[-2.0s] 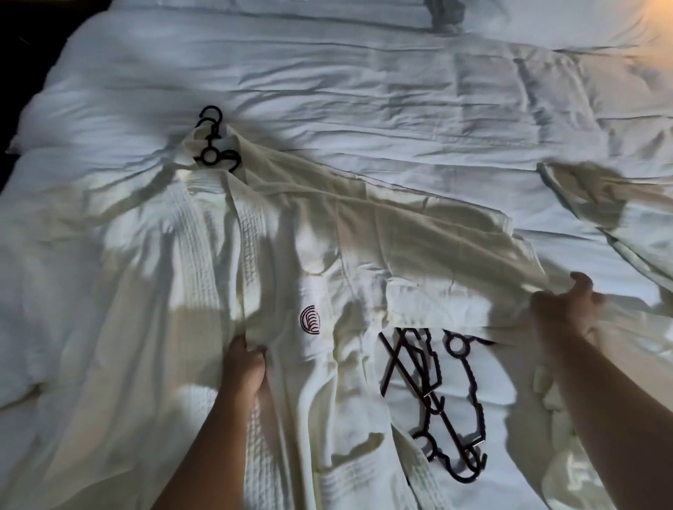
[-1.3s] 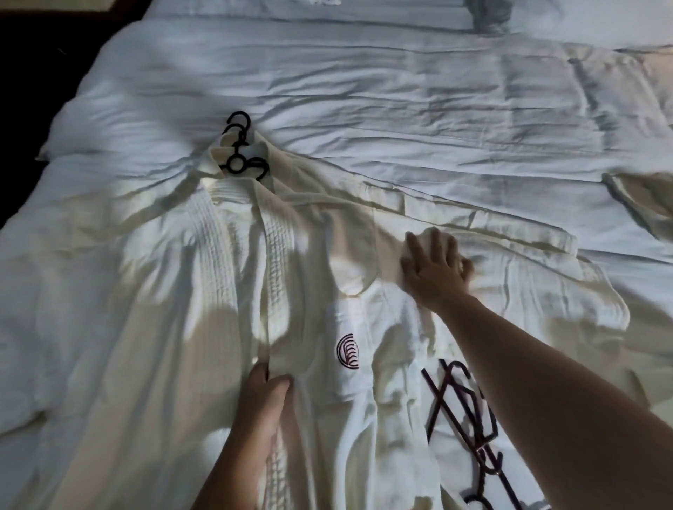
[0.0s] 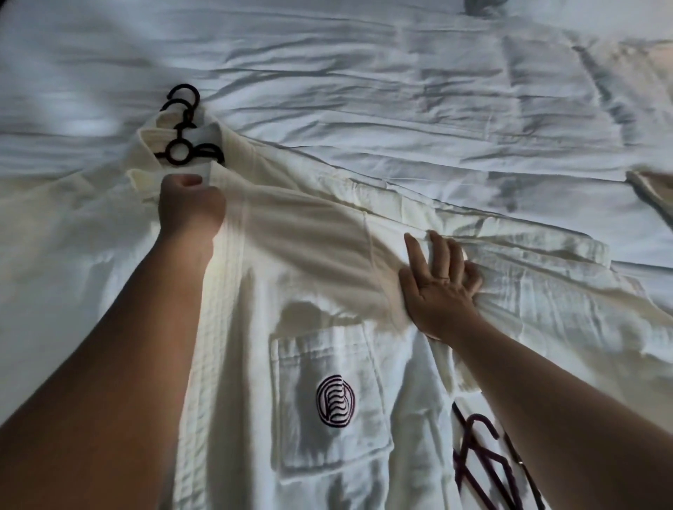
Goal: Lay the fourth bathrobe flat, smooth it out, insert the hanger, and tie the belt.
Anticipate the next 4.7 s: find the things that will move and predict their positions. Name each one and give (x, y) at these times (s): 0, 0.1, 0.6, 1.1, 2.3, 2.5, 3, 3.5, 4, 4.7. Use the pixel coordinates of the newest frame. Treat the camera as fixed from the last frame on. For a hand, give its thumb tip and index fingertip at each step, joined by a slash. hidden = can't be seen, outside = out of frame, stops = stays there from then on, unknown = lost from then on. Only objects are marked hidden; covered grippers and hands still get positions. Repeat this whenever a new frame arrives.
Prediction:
white bathrobe: (210, 452) (209, 453) (206, 452) (207, 458) outside outside outside outside outside outside
left hand: (221, 193)/(215, 183) (236, 181)/(220, 170) (267, 216)/(261, 192) (286, 226)/(279, 199) outside outside outside unknown
right hand: (406, 268)/(410, 237) (407, 269)/(410, 237) (406, 269)/(410, 235) (406, 269)/(411, 236) outside outside outside outside outside unknown

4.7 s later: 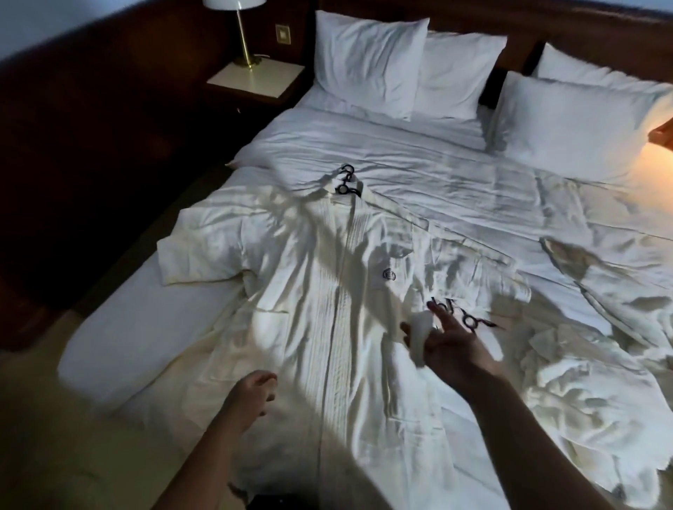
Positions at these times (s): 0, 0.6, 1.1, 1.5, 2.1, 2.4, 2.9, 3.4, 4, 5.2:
dark plastic hanger: (441, 358) (441, 358) (441, 358) (441, 358) (441, 358) (441, 358) (441, 358) (435, 359) (474, 362) (394, 288)
white bathrobe belt: (421, 336) (341, 337) (212, 298) (250, 266) (328, 260) (338, 357) (340, 358) (350, 377) stops
left hand: (268, 380)/(274, 379) (181, 329)/(188, 335) (185, 283)/(190, 270) (253, 269)/(265, 270) (328, 270)/(328, 269) (320, 330)/(340, 311) (362, 339)/(375, 330) (395, 325)/(388, 308) (387, 334)/(382, 316) (349, 261)/(352, 266)
right hand: (422, 343)/(420, 308) (343, 340)/(345, 348) (386, 351)/(380, 323) (409, 335)/(394, 313) (360, 322)/(363, 280) (380, 387)/(360, 370) (467, 411)/(454, 400) (455, 376)/(454, 386) (503, 393)/(511, 396) (424, 280)/(414, 257)

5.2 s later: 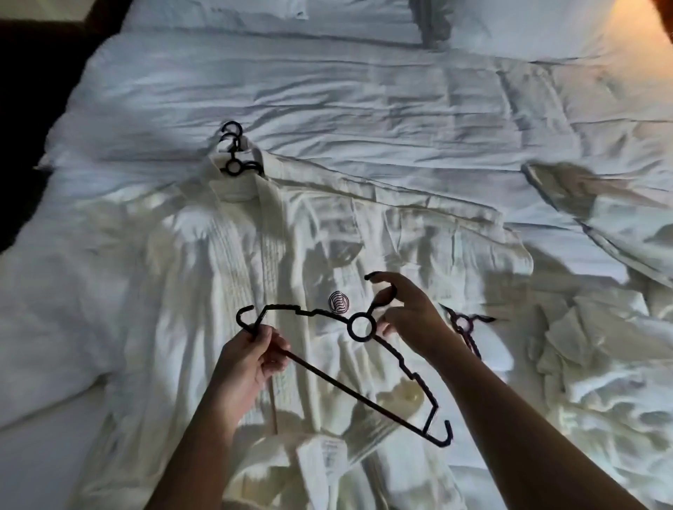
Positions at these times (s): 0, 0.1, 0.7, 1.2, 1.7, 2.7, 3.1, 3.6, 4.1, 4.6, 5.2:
white bathrobe: (270, 405) (270, 405) (270, 405) (263, 296) (264, 291) (255, 285) (255, 285) (260, 286) stops
dark plastic hanger: (349, 352) (328, 328) (312, 230) (242, 212) (236, 204) (239, 215) (235, 210) (240, 207) stops
left hand: (263, 327)/(272, 335) (248, 318)/(257, 325) (204, 227)/(205, 218) (201, 220)/(191, 205) (209, 217)/(196, 203) (202, 213)/(197, 208) (199, 217)/(185, 198) (209, 202)/(200, 206) (210, 194)/(207, 201) (254, 227)/(253, 219) (255, 220)/(246, 209)
right hand: (393, 325)/(368, 291) (372, 321)/(352, 281) (351, 236)/(346, 231) (269, 200)/(264, 199) (260, 184)/(260, 179) (303, 204)/(308, 209) (248, 240)/(244, 244) (269, 233)/(273, 200) (271, 234)/(274, 202) stops

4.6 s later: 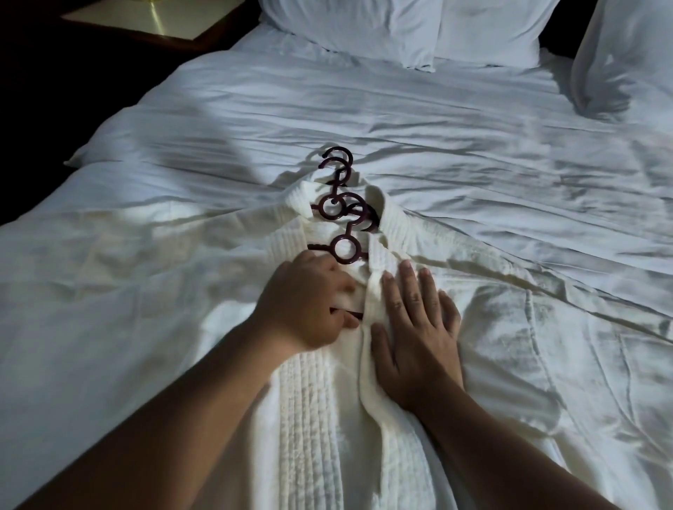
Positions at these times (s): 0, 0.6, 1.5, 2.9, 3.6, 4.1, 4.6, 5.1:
white bathrobe: (342, 447) (343, 452) outside outside stops
left hand: (352, 311)/(349, 294) (352, 297)/(341, 276) (327, 364)/(316, 382) unknown
right hand: (378, 326)/(392, 274) (382, 327)/(388, 277) (391, 410)/(391, 349) unknown

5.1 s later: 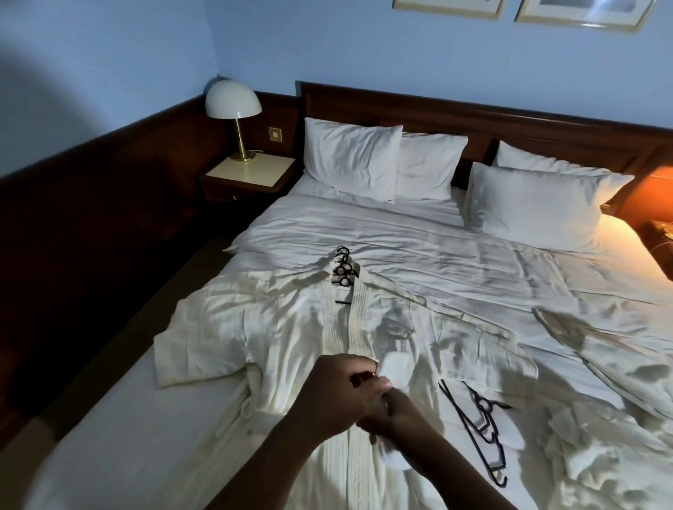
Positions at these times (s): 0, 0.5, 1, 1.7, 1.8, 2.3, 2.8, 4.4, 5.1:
white bathrobe belt: (384, 394) (360, 410) (358, 425) (354, 430) (349, 428) (344, 410) (345, 406) (332, 426) (340, 422)
left hand: (387, 380)/(367, 389) (347, 373)/(351, 398) (336, 454)/(333, 453) (337, 433)/(341, 428) (324, 426)/(338, 419) (339, 420)/(332, 416) (345, 384)/(344, 384) (232, 426)/(237, 424) (265, 390)/(272, 397)
right hand: (364, 423)/(355, 402) (357, 415)/(351, 420) (366, 392)/(366, 401) (361, 427)/(359, 419) (355, 425)/(354, 423) (364, 475)/(354, 455) (372, 479)/(349, 442) (457, 438)/(453, 434) (418, 407)/(410, 421)

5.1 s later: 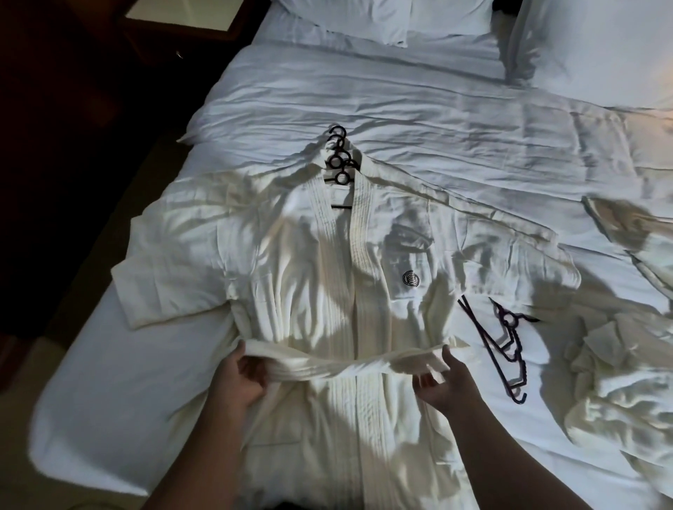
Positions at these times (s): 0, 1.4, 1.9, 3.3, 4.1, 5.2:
white bathrobe belt: (345, 367) (347, 371) (355, 377) (387, 390) (343, 402) (346, 368)
left hand: (251, 338)/(262, 343) (204, 389)/(209, 379) (216, 380)/(228, 369) (365, 406)/(373, 363) (341, 401)/(340, 410) (232, 345)/(236, 350)
right hand: (438, 345)/(427, 357) (462, 377)/(458, 372) (483, 355)/(476, 348) (423, 374)/(408, 361) (373, 436)/(362, 400) (456, 398)/(459, 411)

